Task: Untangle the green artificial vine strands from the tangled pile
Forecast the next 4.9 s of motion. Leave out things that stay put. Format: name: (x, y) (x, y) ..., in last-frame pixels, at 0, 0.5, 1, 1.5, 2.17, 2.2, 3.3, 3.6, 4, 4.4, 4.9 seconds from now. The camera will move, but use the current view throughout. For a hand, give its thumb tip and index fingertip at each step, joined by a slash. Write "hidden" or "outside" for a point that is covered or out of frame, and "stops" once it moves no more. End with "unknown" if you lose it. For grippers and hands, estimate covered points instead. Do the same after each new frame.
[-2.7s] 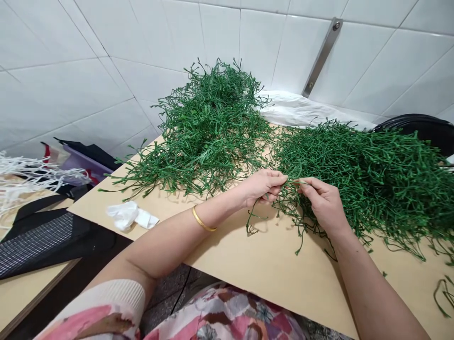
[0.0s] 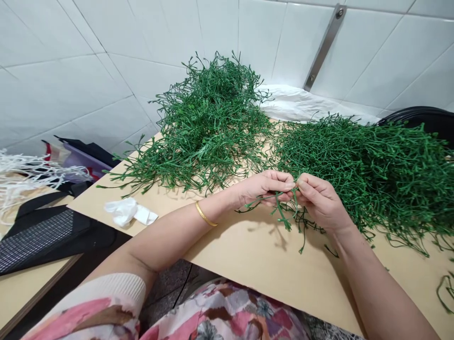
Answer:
green artificial vine strands: (278, 198) (278, 196) (273, 190) (274, 191) (277, 193) (276, 193) (274, 195) (275, 198) (263, 190) (262, 191) (266, 194)
left hand: (299, 188)/(284, 190) (294, 177)/(282, 181) (289, 174)/(283, 179) (288, 177)/(282, 181) (292, 183)/(283, 182) (292, 183)/(283, 183) (295, 183)/(280, 182) (293, 191)/(280, 187) (286, 171)/(274, 172) (286, 172)/(276, 174) (287, 175)/(281, 178)
right hand: (300, 184)/(305, 198) (314, 178)/(314, 197) (291, 182)/(289, 178) (292, 183)/(287, 180) (286, 187)/(287, 184) (285, 187)/(287, 185) (292, 176)/(295, 189) (306, 183)/(307, 199) (334, 165)/(352, 158) (311, 178)/(308, 177) (286, 191)/(282, 184)

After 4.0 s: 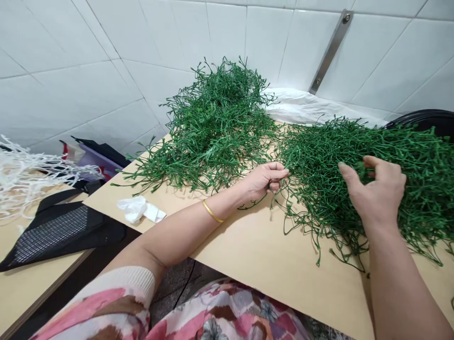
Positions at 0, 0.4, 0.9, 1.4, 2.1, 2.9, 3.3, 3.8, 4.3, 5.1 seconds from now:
green artificial vine strands: (268, 191) (267, 192) (271, 195) (273, 199) (275, 202) (274, 197) (276, 195) (273, 192) (274, 184) (273, 203)
left hand: (292, 173)/(280, 173) (292, 174)/(282, 176) (292, 177)/(287, 180) (293, 180)/(289, 183) (292, 179)/(288, 182) (291, 173)/(284, 176) (293, 176)/(286, 176) (290, 166)/(283, 173) (297, 169)/(292, 171) (305, 188)/(298, 190)
right hand: (341, 168)/(360, 161) (317, 180)/(314, 179) (292, 192)/(287, 185) (291, 196)/(284, 192) (292, 190)/(289, 196) unknown

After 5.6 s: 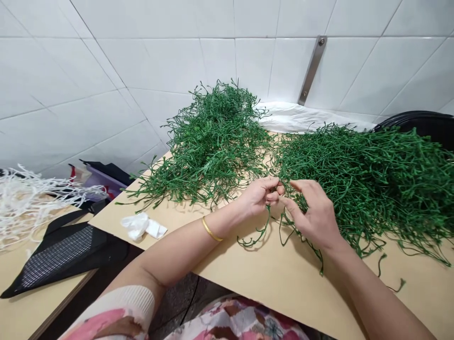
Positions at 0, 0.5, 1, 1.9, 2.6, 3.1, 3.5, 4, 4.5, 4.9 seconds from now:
left hand: (282, 182)/(279, 187) (287, 183)/(278, 189) (291, 186)/(279, 191) (292, 196)/(283, 198) (291, 190)/(277, 193) (287, 187)/(274, 189) (283, 197)/(274, 193) (285, 200)/(276, 196) (288, 202)/(280, 200) (284, 185)/(275, 187)
right hand: (287, 199)/(289, 188) (302, 186)/(298, 195) (298, 190)/(302, 202) (292, 192)/(285, 193) (296, 185)/(293, 183) (289, 195)/(288, 200) (298, 191)/(297, 195) (292, 194)/(287, 194) (289, 197)/(298, 208) (309, 181)/(307, 194)

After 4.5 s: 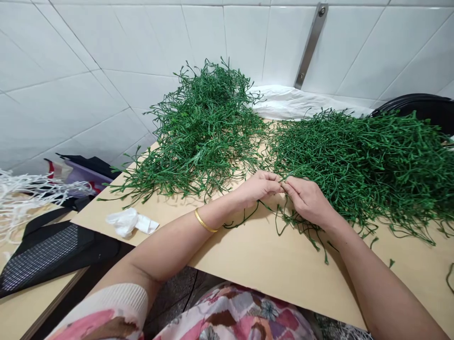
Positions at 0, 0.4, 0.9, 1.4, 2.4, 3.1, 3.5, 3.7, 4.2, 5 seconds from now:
green artificial vine strands: (259, 203) (260, 202) (263, 203) (262, 202) (266, 210) (267, 215) (263, 214) (264, 209) (262, 197) (260, 204)
left hand: (285, 192)/(276, 190) (280, 174)/(271, 177) (282, 178)/(275, 180) (284, 181)/(278, 183) (284, 185)/(279, 185) (287, 185)/(280, 187) (284, 188)/(278, 186) (289, 188)/(283, 186) (279, 167)/(279, 169) (287, 175)/(285, 186)
right hand: (285, 186)/(294, 197) (306, 169)/(304, 183) (285, 185)/(281, 175) (286, 183)/(280, 183) (284, 180)/(281, 187) (285, 184)/(282, 190) (284, 183)/(288, 192) (291, 181)/(295, 193) (322, 160)/(318, 176) (291, 180)/(289, 177)

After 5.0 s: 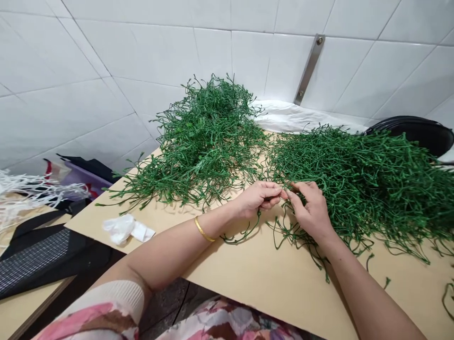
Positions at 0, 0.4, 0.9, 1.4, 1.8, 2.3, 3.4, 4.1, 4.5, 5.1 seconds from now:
green artificial vine strands: (259, 215) (254, 220) (250, 221) (251, 223) (251, 222) (251, 221) (251, 219) stops
left hand: (286, 188)/(284, 199) (282, 193)/(278, 196) (281, 185)/(269, 191) (276, 180)/(268, 186) (276, 181)/(269, 186) (276, 180)/(269, 185) (275, 192)/(271, 184) (278, 195)/(275, 187) (282, 198)/(277, 188) (278, 199)/(278, 187)
right hand: (290, 193)/(288, 189) (284, 200)/(280, 201) (294, 191)/(288, 193) (284, 201)/(279, 192) (293, 195)/(290, 188) (282, 204)/(275, 195) (294, 202)/(287, 192) (289, 197)/(281, 194) (288, 197)/(281, 197) (286, 199)/(282, 200)

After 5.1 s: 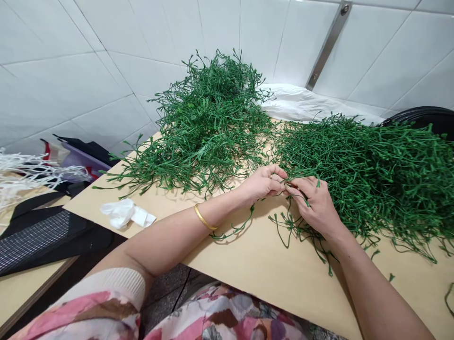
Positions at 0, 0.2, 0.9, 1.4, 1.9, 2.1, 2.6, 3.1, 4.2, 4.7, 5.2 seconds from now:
green artificial vine strands: (253, 208) (253, 209) (258, 216) (263, 220) (267, 228) (266, 226) (257, 210) (254, 211) (253, 213) (255, 216) (261, 215)
left hand: (284, 190)/(284, 178) (287, 191)/(286, 179) (292, 177)/(287, 183) (299, 182)/(294, 181) (304, 188)/(300, 189) (298, 184)/(297, 186) (288, 179)/(280, 172) (284, 172)/(281, 173) (291, 183)/(285, 186) (295, 190)/(289, 195) (297, 180)/(287, 188)
right hand: (291, 191)/(287, 192) (290, 190)/(287, 192) (293, 184)/(296, 200) (308, 182)/(306, 198) (321, 188)/(317, 201) (348, 169)/(345, 187) (328, 176)/(326, 165) (325, 183)/(321, 172) (295, 188)/(291, 180) (295, 187)/(300, 201) (345, 171)/(332, 192)

